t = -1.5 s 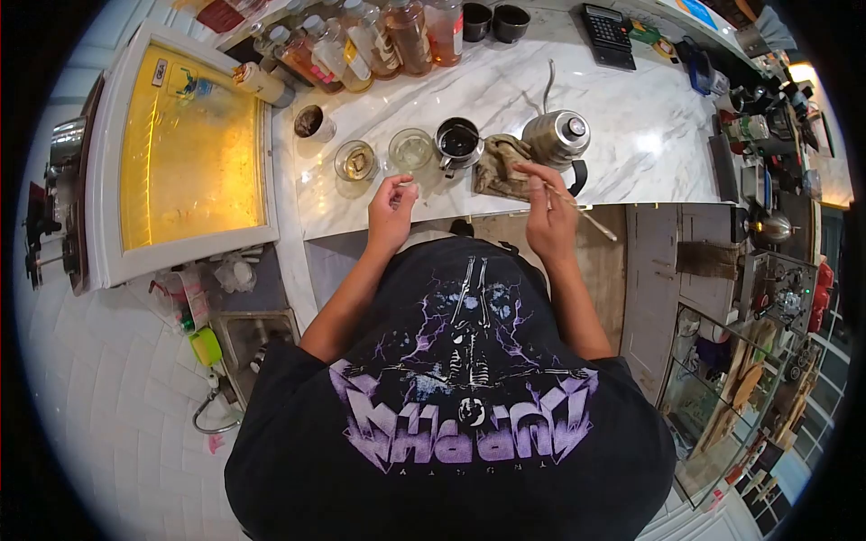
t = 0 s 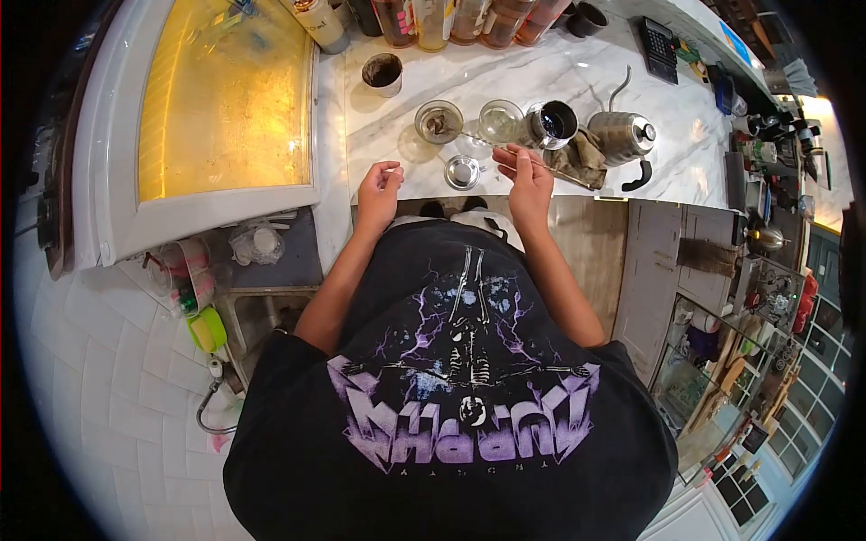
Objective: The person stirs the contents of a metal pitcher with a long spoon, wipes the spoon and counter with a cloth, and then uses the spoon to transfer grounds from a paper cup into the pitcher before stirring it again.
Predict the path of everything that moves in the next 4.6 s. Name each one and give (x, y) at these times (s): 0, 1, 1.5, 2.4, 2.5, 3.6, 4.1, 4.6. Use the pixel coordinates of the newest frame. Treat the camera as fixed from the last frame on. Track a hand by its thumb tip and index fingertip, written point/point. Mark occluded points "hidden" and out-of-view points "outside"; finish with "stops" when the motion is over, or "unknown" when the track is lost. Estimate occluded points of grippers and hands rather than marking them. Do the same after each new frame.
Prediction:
long metal bar spoon: (511, 150) (598, 164) (634, 163) (639, 149) (637, 149) (612, 108) (620, 145) (649, 181)
paper cup of coffee grounds: (383, 74) (383, 74) (383, 74) (383, 74) (383, 74) (383, 74) (382, 72) (371, 123)
round filter disc: (438, 122) (521, 111) (560, 119) stops
left hand: (399, 170)/(398, 166) (431, 188)/(430, 179) (487, 180)/(487, 174) (513, 175)/(511, 172) (509, 175)/(506, 172) (388, 121)/(365, 111) (409, 84)/(369, 71) (407, 133)/(364, 113)
right hand: (522, 151)/(503, 148) (628, 182)/(612, 169) (653, 169)/(635, 160) (643, 146)/(626, 147) (644, 147)/(626, 148) (658, 117)/(638, 112) (662, 156)/(643, 149) (689, 197)/(669, 185)

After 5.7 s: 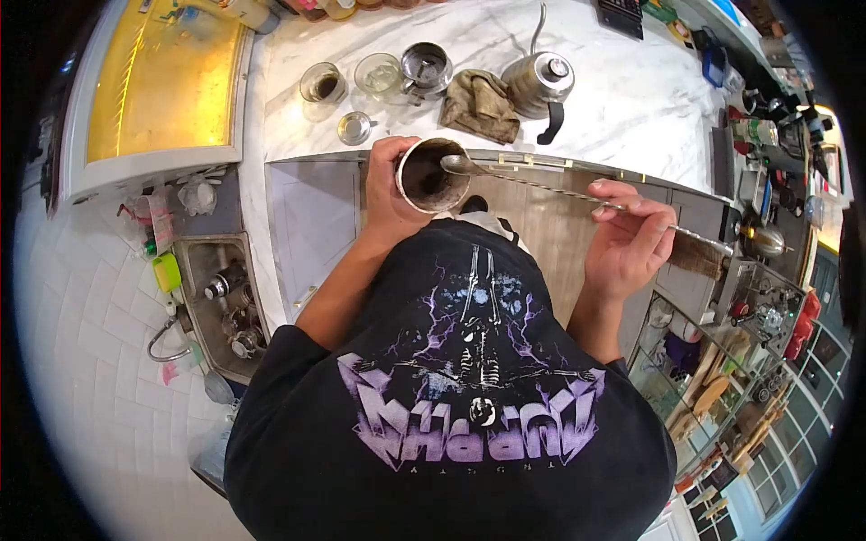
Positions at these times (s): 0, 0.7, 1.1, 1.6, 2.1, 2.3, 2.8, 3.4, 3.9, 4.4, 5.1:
long metal bar spoon: (589, 200) (441, 184) (392, 175) (459, 127) (519, 91) (493, 85) (474, 84) (505, 85) (358, 108) (368, 101) (373, 105)
paper cup of coffee grounds: (433, 176) (350, 140) (319, 135) (346, 105) (339, 101) (331, 100) (323, 93) (338, 79) (321, 87) (315, 93) (307, 97)
left hand: (450, 187)/(413, 142) (389, 148)/(329, 103) (362, 145)/(306, 98) (373, 129)/(336, 79) (367, 124)/(335, 88) (360, 123)/(328, 87) (350, 116)/(326, 81) (360, 103)/(330, 66) (354, 101)/(310, 61) (344, 103)/(305, 66) (334, 116)/(299, 74)
right hand: (667, 218)/(629, 204) (472, 210)/(458, 184) (427, 202)/(413, 175) (535, 144)/(500, 135) (570, 109)/(543, 99) (531, 90)/(509, 83) (492, 93)/(475, 85) (578, 117)/(542, 101) (377, 111)/(369, 105) (415, 98)/(392, 101) (386, 93)/(367, 96)

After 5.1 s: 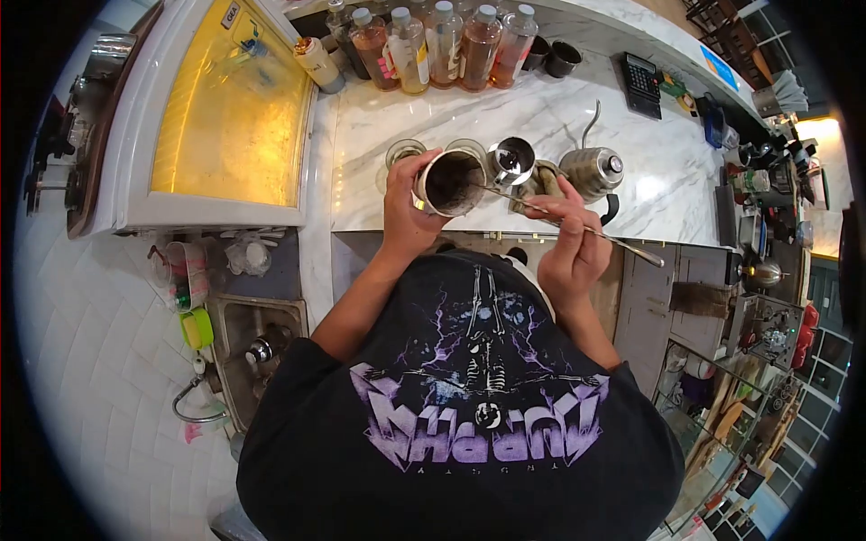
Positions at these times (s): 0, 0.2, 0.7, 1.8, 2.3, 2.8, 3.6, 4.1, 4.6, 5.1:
long metal bar spoon: (558, 218) (550, 214) (547, 200) (589, 195) (588, 194) (579, 195) (595, 195) (571, 173) (455, 117) (384, 62)
paper cup of coffee grounds: (449, 184) (445, 181) (446, 184) (459, 174) (455, 172) (448, 174) (455, 178) (464, 178) (425, 169) (350, 113)
left hand: (459, 204)/(435, 157) (458, 206)/(433, 158) (459, 205)/(432, 156) (462, 199)/(440, 157) (458, 199)/(435, 157) (456, 201)/(429, 159) (456, 203)/(434, 159) (470, 204)/(448, 161) (440, 193)/(412, 153) (370, 131)/(335, 111)
right hand: (573, 212)/(549, 208) (570, 213)/(543, 208) (579, 201)/(551, 196) (621, 206)/(605, 198) (616, 206)/(600, 198) (602, 210)/(585, 198) (627, 215)/(611, 203) (649, 192)/(627, 184) (464, 81)/(460, 89) (375, 55)/(381, 66)

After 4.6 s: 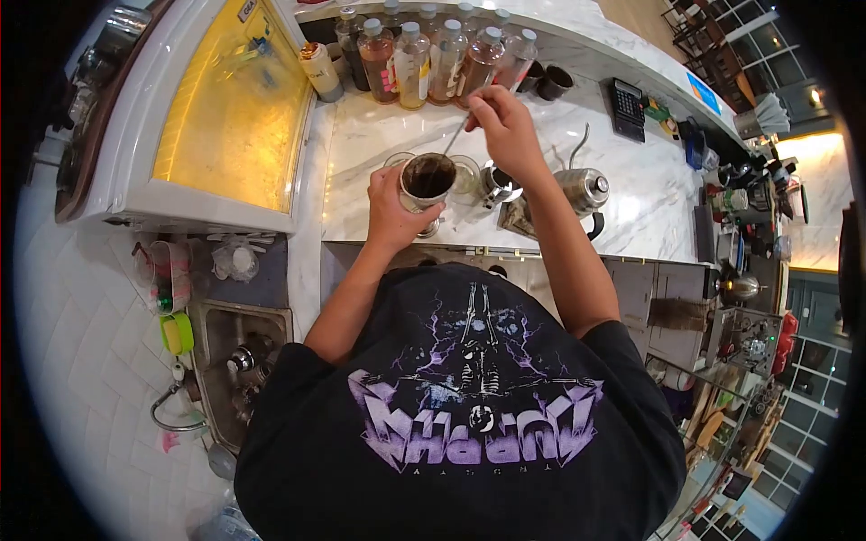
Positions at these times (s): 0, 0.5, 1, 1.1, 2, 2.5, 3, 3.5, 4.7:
long metal bar spoon: (457, 133) (385, 73) (386, 90) stops
paper cup of coffee grounds: (426, 181) (352, 122) (377, 135) (379, 133) stops
small metal coffee filter cup with handle: (497, 180) (497, 180) (497, 180) (497, 180) (497, 180) (506, 176) (507, 174) (523, 169) (505, 172)
left hand: (439, 205)/(414, 165) (370, 141)/(336, 119) (391, 153)/(367, 131) (393, 152)/(368, 129) (388, 157)/(363, 129) (381, 213)/(359, 187) (386, 228)/(373, 207) stops
right hand: (472, 99)/(467, 106) (382, 67)/(386, 78) (381, 82)/(386, 85) (382, 83)/(389, 86) (538, 174)/(533, 175) (492, 194)/(489, 198) (498, 196)/(490, 198) (522, 195)/(512, 198) (509, 196)/(501, 202)

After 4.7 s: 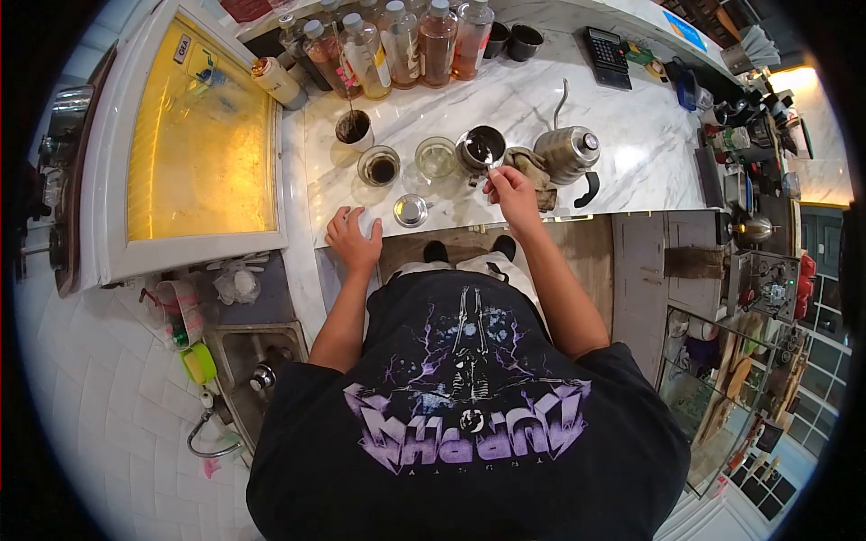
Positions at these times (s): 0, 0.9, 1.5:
left hand: (378, 223)/(362, 209) (390, 234)/(372, 218) (481, 245)/(466, 225)
right hand: (491, 171)/(484, 178) (584, 183)/(586, 181) (591, 171)/(585, 185)

